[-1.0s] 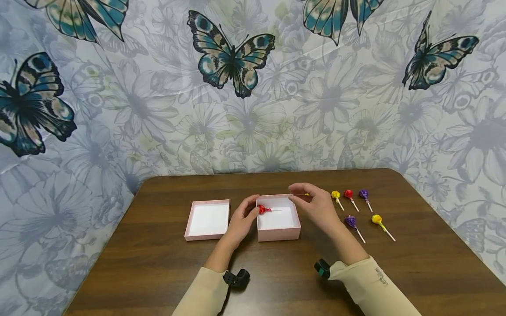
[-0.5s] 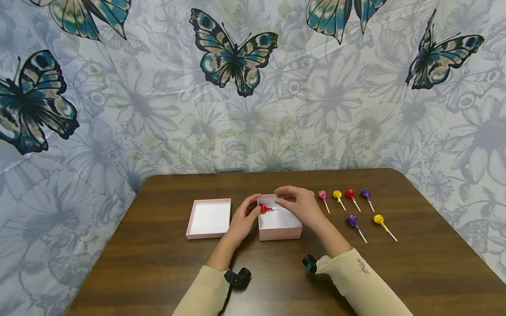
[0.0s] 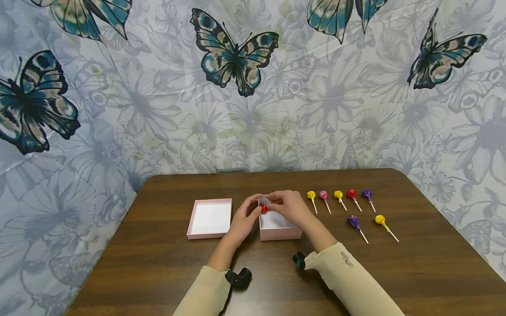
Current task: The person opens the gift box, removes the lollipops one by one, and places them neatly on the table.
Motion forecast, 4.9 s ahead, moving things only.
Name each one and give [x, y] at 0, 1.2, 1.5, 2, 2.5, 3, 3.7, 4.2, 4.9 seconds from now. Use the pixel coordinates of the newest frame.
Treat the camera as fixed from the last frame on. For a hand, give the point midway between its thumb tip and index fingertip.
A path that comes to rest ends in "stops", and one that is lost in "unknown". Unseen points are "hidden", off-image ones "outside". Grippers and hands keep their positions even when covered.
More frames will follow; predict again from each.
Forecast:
red lollipop: [265, 209] [265, 209] [263, 211] [263, 212] [264, 212] [263, 204] [282, 192] [307, 190] [327, 208]
right hand: [267, 203] [262, 209] [262, 211] [261, 213] [262, 214] [261, 205] [281, 193] [308, 190] [329, 208]

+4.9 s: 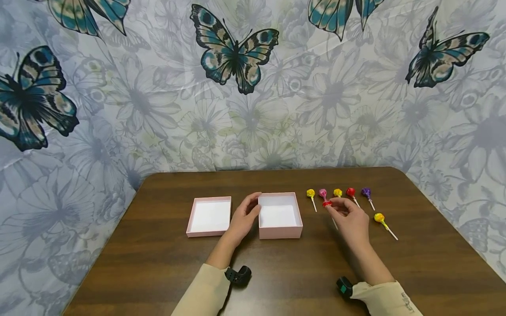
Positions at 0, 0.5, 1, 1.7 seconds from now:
red lollipop: [327, 205] [331, 210] [332, 213] [332, 215]
right hand: [329, 205] [333, 211] [334, 216] [333, 218]

